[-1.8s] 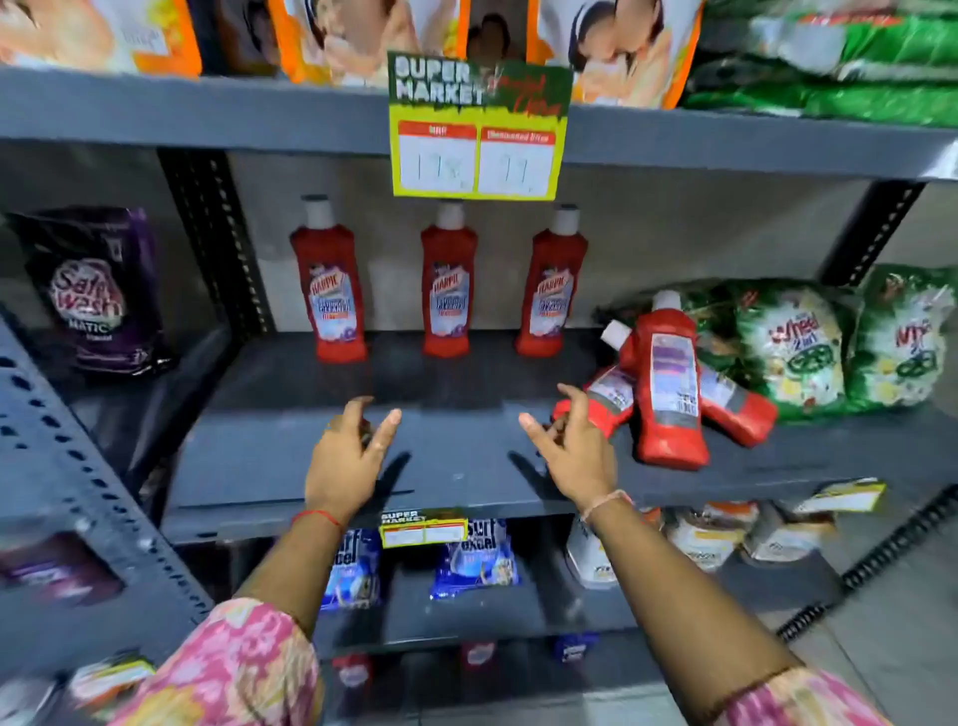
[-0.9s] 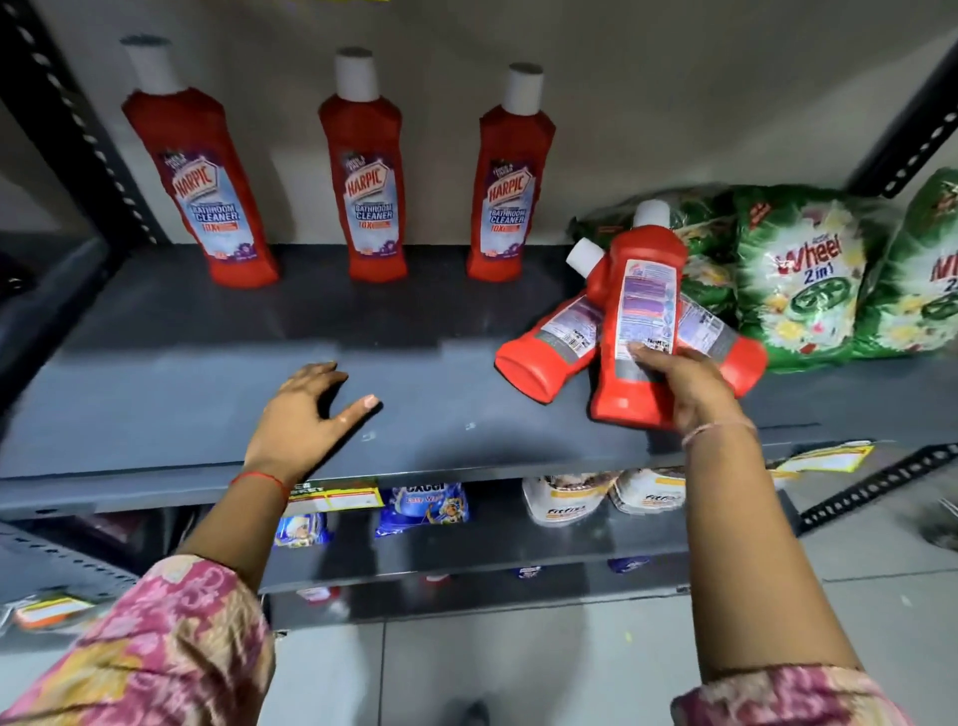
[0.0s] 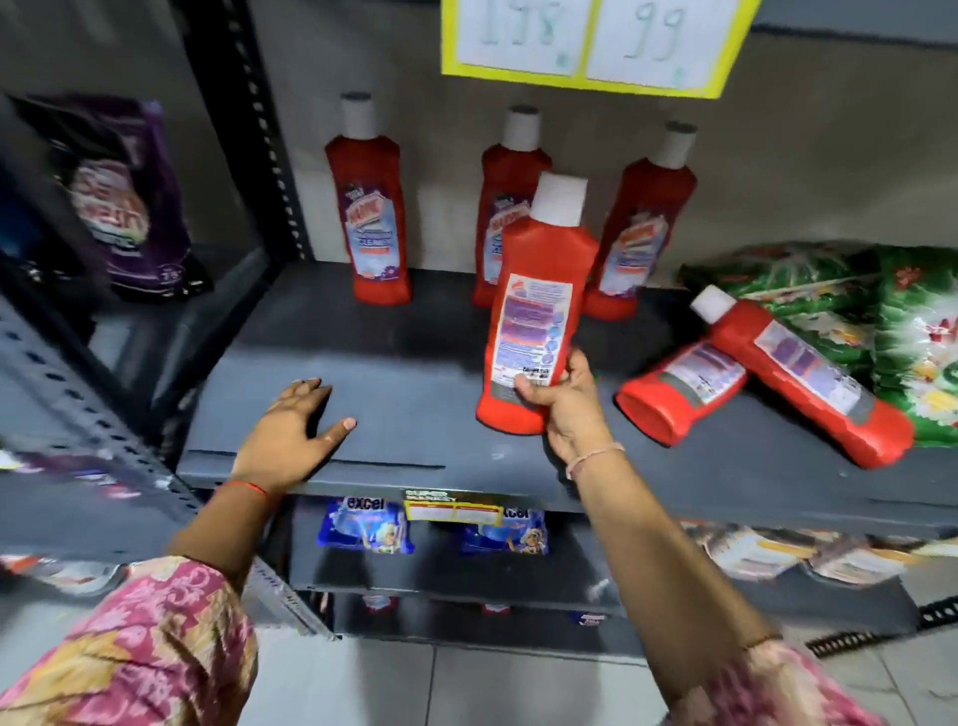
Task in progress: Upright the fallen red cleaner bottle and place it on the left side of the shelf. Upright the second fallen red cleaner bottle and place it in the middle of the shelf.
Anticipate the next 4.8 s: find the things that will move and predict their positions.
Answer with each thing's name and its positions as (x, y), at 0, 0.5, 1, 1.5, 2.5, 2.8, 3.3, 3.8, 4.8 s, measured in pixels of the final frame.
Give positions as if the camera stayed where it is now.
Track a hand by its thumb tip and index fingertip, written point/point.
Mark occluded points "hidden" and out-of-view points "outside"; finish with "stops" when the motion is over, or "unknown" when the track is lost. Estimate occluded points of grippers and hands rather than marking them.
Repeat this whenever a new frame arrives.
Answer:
red Harpic cleaner bottle: (531, 314) (370, 256) (363, 239) (359, 252) (358, 257) (349, 261) stops
red Harpic cleaner bottle: (804, 374) (804, 374) (804, 374) (804, 374) (804, 374) (804, 374) (804, 374) (751, 367) (537, 286)
left hand: (351, 423)/(329, 388) (311, 397)/(290, 361) (315, 395)/(291, 356) (315, 395)/(292, 355) (314, 396)/(292, 357) (338, 403)/(319, 367) (608, 437)/(576, 390) (622, 439)/(585, 390) (406, 420)/(367, 370)
right hand: (510, 390)/(535, 353) (363, 329)/(384, 290) (328, 319)/(410, 286) (334, 346)/(380, 311) (375, 350)/(387, 314) (416, 402)/(452, 332) (727, 385)/(760, 353) (783, 385)/(823, 365) (513, 314)/(551, 295)

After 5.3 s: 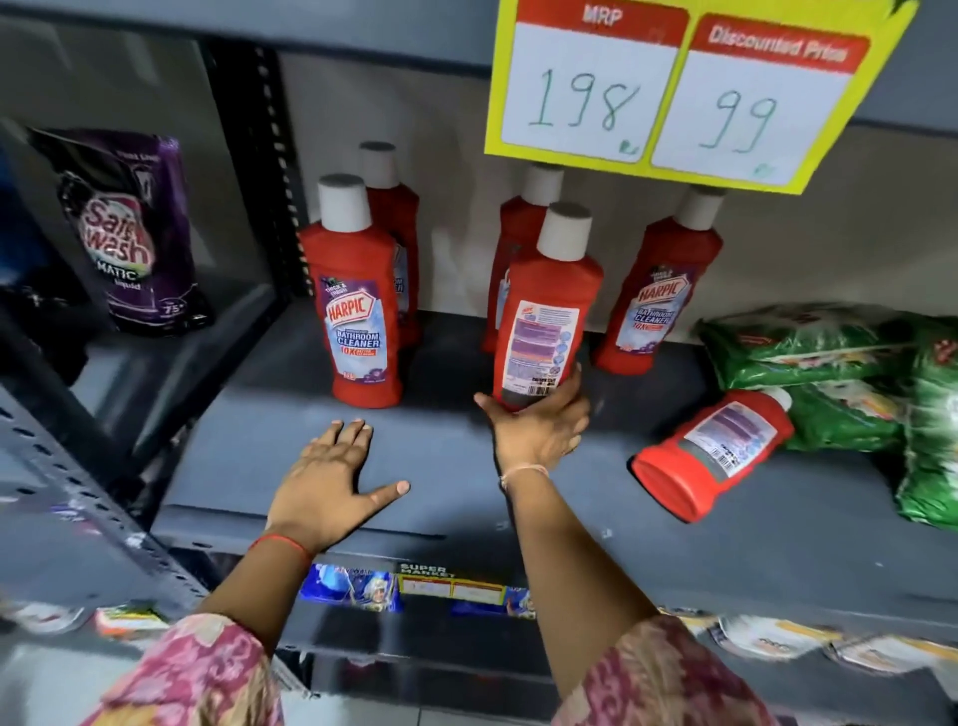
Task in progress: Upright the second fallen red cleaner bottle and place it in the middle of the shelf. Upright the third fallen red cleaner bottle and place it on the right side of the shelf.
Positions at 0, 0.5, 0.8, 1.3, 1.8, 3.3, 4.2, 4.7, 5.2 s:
red Harpic cleaner bottle: (542, 319) (536, 322) (529, 328) (599, 341) (523, 326) stops
red Harpic cleaner bottle: (718, 448) (718, 448) (718, 448) (718, 448) (717, 447) (697, 348) (677, 349) (674, 346) (689, 372)
left hand: (406, 484)/(369, 418) (405, 484)/(369, 419) (406, 482)/(369, 420) (470, 501)/(430, 428) (529, 505)/(488, 442) (553, 521)/(497, 437) (540, 511)/(498, 438) stops
right hand: (471, 394)/(575, 371) (481, 411)/(536, 392) (513, 429)/(527, 395) (573, 455)/(596, 405) (714, 445)/(753, 474) (617, 411)/(725, 410) (657, 442)/(662, 407) (648, 443)/(656, 399) (659, 477)/(658, 432)

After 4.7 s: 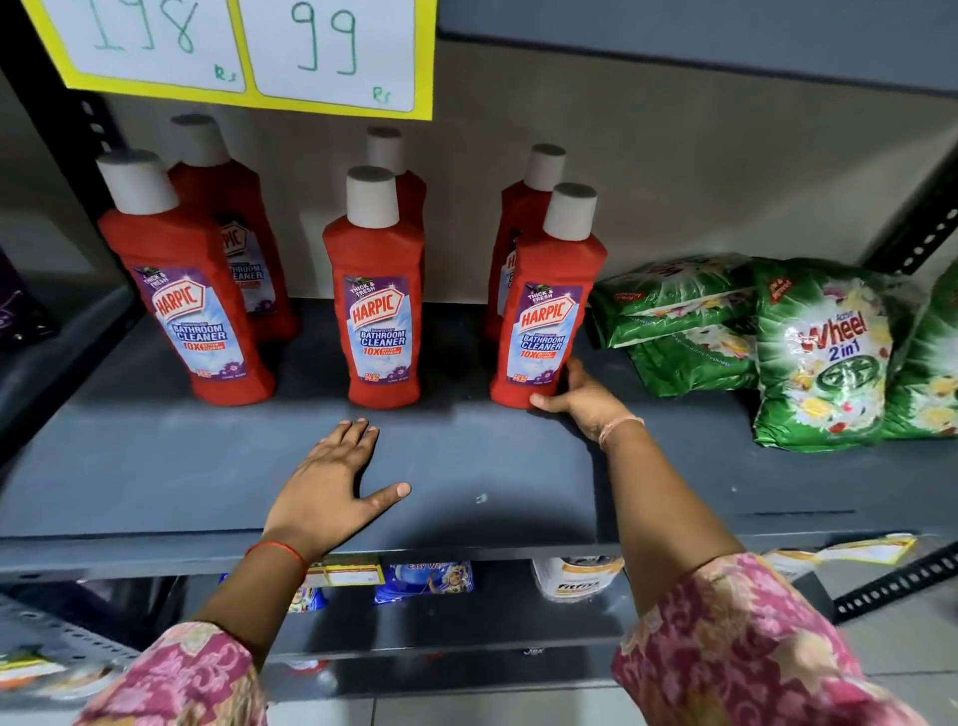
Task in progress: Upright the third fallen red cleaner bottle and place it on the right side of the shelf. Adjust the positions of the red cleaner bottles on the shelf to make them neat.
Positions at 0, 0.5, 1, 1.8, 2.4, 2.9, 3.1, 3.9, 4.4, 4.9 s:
red Harpic cleaner bottle: (377, 301) (377, 301) (377, 301) (377, 301) (387, 303) (380, 359) (377, 372) (380, 375) (381, 375) (358, 386)
red Harpic cleaner bottle: (545, 308) (555, 332) (574, 384) (576, 402) stops
left hand: (407, 486)/(375, 419) (411, 488)/(375, 423) (406, 482)/(374, 424) (251, 488)/(230, 435) (169, 488)/(157, 432) (182, 488)/(153, 436) (183, 485)/(154, 434) (171, 489)/(153, 435) (182, 484)/(154, 432) (162, 488)/(139, 436)
right hand: (530, 406)/(539, 363) (539, 437)/(539, 395) (552, 502)/(552, 447) (378, 500)/(414, 444) (373, 401)/(399, 360) (362, 473)/(390, 420) (359, 486)/(388, 432) (358, 491)/(392, 436) (358, 491)/(390, 437) (341, 477)/(427, 424)

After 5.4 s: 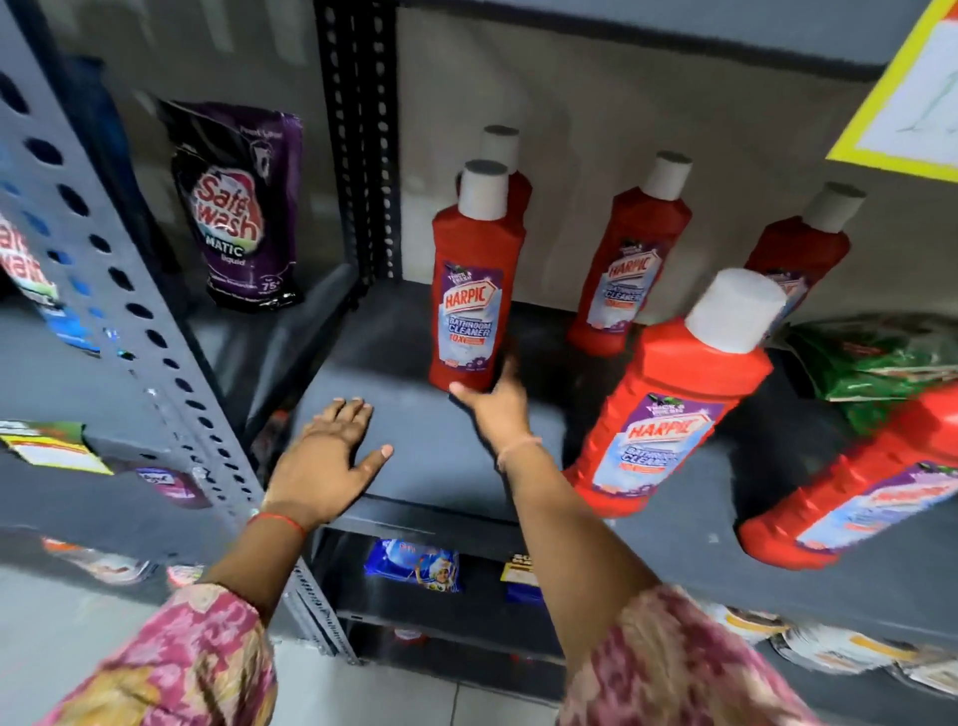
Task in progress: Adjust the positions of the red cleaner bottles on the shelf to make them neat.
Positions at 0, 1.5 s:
red Harpic cleaner bottle: (472, 289) (447, 360)
right hand: (446, 388)/(490, 352) (429, 465)/(453, 420)

